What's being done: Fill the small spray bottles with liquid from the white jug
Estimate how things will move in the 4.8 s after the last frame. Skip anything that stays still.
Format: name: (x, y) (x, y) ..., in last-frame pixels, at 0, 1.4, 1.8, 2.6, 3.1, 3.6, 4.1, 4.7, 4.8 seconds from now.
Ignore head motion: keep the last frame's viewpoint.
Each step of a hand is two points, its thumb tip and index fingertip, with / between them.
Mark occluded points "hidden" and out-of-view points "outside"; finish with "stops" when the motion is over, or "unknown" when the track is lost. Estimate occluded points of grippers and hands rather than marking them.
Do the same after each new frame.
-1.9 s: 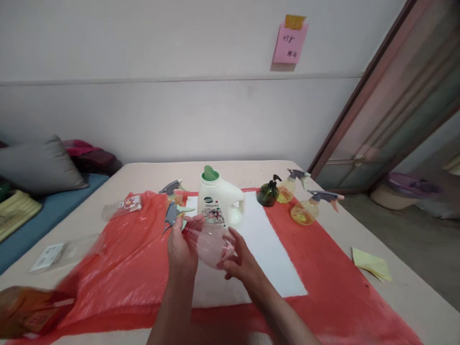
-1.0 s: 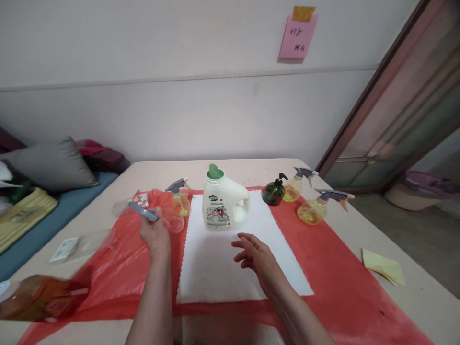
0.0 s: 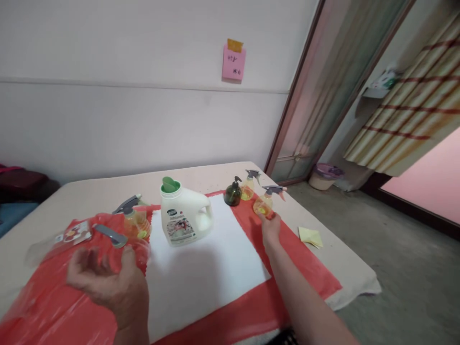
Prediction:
yellow spray bottle: (263, 206) (182, 273) (182, 267) (183, 266) (193, 255) (210, 190) (190, 169) (169, 165) (163, 162)
gray and peach spray head with tube: (273, 190) (127, 253) (131, 252) (135, 247) (77, 267) (43, 283) (30, 286) (21, 290) (20, 291)
left hand: (132, 244)/(86, 244) (166, 245)/(172, 245) (162, 241)/(166, 250) (157, 239)/(162, 246) (98, 249)/(116, 253) (69, 261)/(96, 257) stops
right hand: (263, 208)/(267, 208) (202, 248)/(184, 265) (194, 289)/(199, 244) (203, 253)/(189, 256) (210, 249)/(200, 242) (225, 185)/(219, 181) (196, 156)/(196, 153) (164, 165)/(169, 142) (165, 167)/(164, 137)

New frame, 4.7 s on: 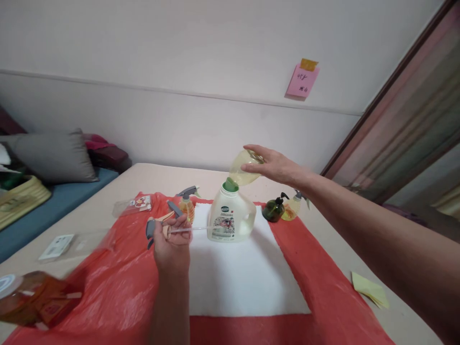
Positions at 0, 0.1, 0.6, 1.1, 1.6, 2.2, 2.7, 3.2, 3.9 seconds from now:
yellow spray bottle: (246, 167) (244, 164) (271, 214) (261, 243) (251, 249) (252, 248) (250, 251) (245, 259) (237, 262)
gray and peach spray head with tube: (154, 228) (153, 228) (159, 228) (167, 227) (195, 228) (201, 227) (203, 226) (205, 225) (199, 228)
left hand: (155, 220)/(171, 223) (156, 220)/(172, 223) (161, 221)/(177, 223) (171, 219)/(186, 224) (205, 221)/(216, 228) (215, 223)/(222, 228) (215, 224)/(225, 230) (219, 228)/(225, 236) (214, 230)/(216, 237)
right hand: (241, 166)/(243, 147) (242, 168)/(243, 143) (282, 212)/(269, 212) (273, 241)/(263, 234) (260, 258)/(260, 236) (258, 260)/(260, 236) (256, 265)/(258, 239) (254, 251)/(243, 258) (248, 257)/(234, 249)

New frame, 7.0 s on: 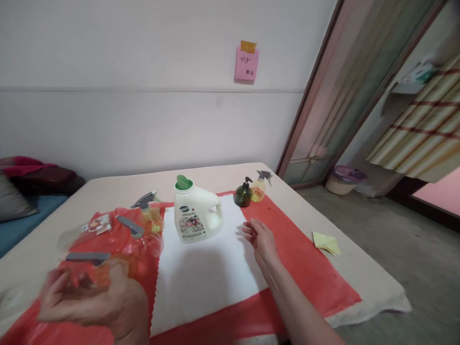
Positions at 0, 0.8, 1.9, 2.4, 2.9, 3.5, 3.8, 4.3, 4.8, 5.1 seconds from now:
dark green bottle: (242, 196) (246, 200) (214, 268) (210, 264) (206, 264) (205, 264) (206, 263) (210, 264) (207, 260) (207, 259)
black pump head with tube: (247, 182) (256, 188) (177, 248) (168, 249) (165, 248) (165, 247) (162, 249) (175, 240) (167, 239) (165, 239)
left hand: (129, 257)/(83, 261) (178, 236)/(161, 227) (200, 243)/(203, 243) (189, 242)/(193, 240) (187, 243)/(191, 242) (187, 242)/(191, 241) (184, 241)/(189, 241) (198, 248)/(197, 228) (187, 236)/(192, 231) (183, 235)/(190, 232)
right hand: (251, 218)/(250, 220) (244, 200)/(257, 195) (222, 248)/(208, 261) (215, 270)/(217, 246) (229, 243)/(213, 242) (218, 266)/(213, 247) (215, 281)/(216, 243) (222, 246)/(204, 259) (219, 268)/(214, 244) (216, 275)/(220, 239)

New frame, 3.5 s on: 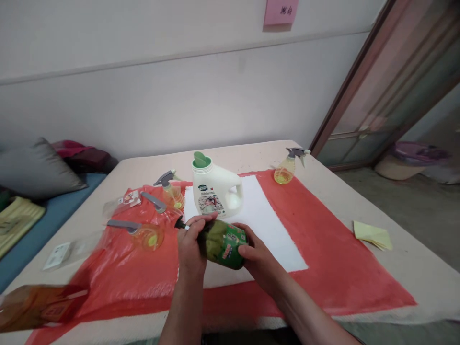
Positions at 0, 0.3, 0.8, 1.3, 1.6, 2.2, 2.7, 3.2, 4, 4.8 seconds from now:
dark green bottle: (224, 243) (224, 243) (229, 244) (226, 240) (226, 239) (224, 240) (225, 242) (228, 236) (228, 151) (199, 131)
black pump head with tube: (182, 224) (179, 225) (191, 218) (184, 216) (181, 216) (181, 216) (183, 217) (147, 226) (129, 228) (118, 231)
left hand: (205, 219)/(209, 219) (202, 219)/(207, 219) (217, 227)/(215, 207) (205, 214)/(210, 210) (200, 213)/(208, 211) (201, 214)/(208, 211) (205, 215)/(210, 213) (155, 213)/(174, 211) (139, 219)/(161, 211) (134, 219)/(157, 211)
right hand: (238, 246)/(232, 227) (234, 261)/(235, 223) (241, 226)/(223, 236) (238, 248)/(234, 224) (235, 256)/(240, 219) (239, 260)/(238, 223) (242, 230)/(225, 233) (249, 250)/(243, 222) (246, 147)/(242, 140) (202, 126)/(202, 111)

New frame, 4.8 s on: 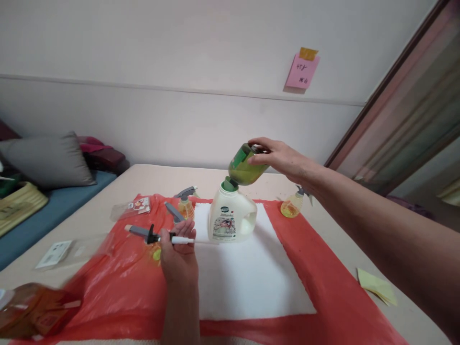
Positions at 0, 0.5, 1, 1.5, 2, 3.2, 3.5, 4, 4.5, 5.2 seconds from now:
dark green bottle: (248, 164) (250, 165) (263, 191) (254, 253) (259, 254) (245, 265) (240, 263) (239, 261) (239, 263) (237, 260)
black pump head with tube: (155, 238) (157, 236) (161, 235) (167, 236) (175, 237) (208, 231) (206, 230) stops
left hand: (162, 227)/(182, 223) (164, 227)/(184, 223) (167, 228)/(187, 223) (171, 228)/(195, 224) (179, 227)/(199, 226) (226, 230)/(233, 233) (221, 229)/(228, 233) stops
right hand: (247, 159)/(245, 145) (251, 164)/(248, 144) (279, 192)/(278, 181) (272, 249)/(261, 242) (279, 250)/(265, 240) (255, 280)/(247, 248) (258, 265)/(246, 246) (261, 260)/(240, 251) (263, 257)/(246, 246) (244, 287)/(250, 244)

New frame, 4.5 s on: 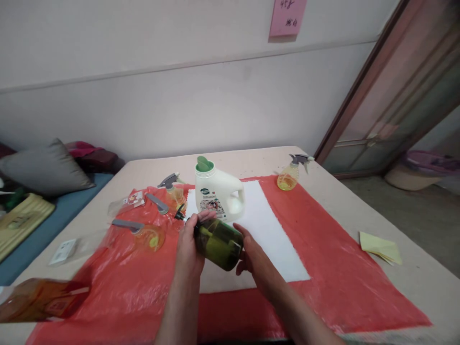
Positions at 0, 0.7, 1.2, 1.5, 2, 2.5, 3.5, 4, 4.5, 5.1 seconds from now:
dark green bottle: (218, 242) (216, 240) (228, 251) (222, 243) (192, 249) (167, 256) (160, 246) stops
black pump head with tube: (180, 215) (178, 215) (192, 214) (185, 214) (179, 219) (151, 236) stops
yellow spray bottle with gray and pale green trigger: (288, 177) (288, 177) (288, 177) (288, 177) (288, 177) (288, 177) (288, 177) (286, 181) (225, 249) (226, 251)
left hand: (196, 212)/(207, 212) (197, 212)/(207, 212) (213, 219)/(221, 215) (205, 216)/(211, 213) (195, 224)/(192, 223) (168, 232)/(158, 231) (189, 220)/(188, 213) (201, 214)/(200, 214) (229, 229)/(230, 222) (207, 221)/(210, 227)
right hand: (240, 234)/(231, 225) (221, 265)/(233, 223) (243, 232)/(216, 259) (220, 263)/(232, 228) (230, 236)/(228, 236) (228, 239)/(228, 239) unknown

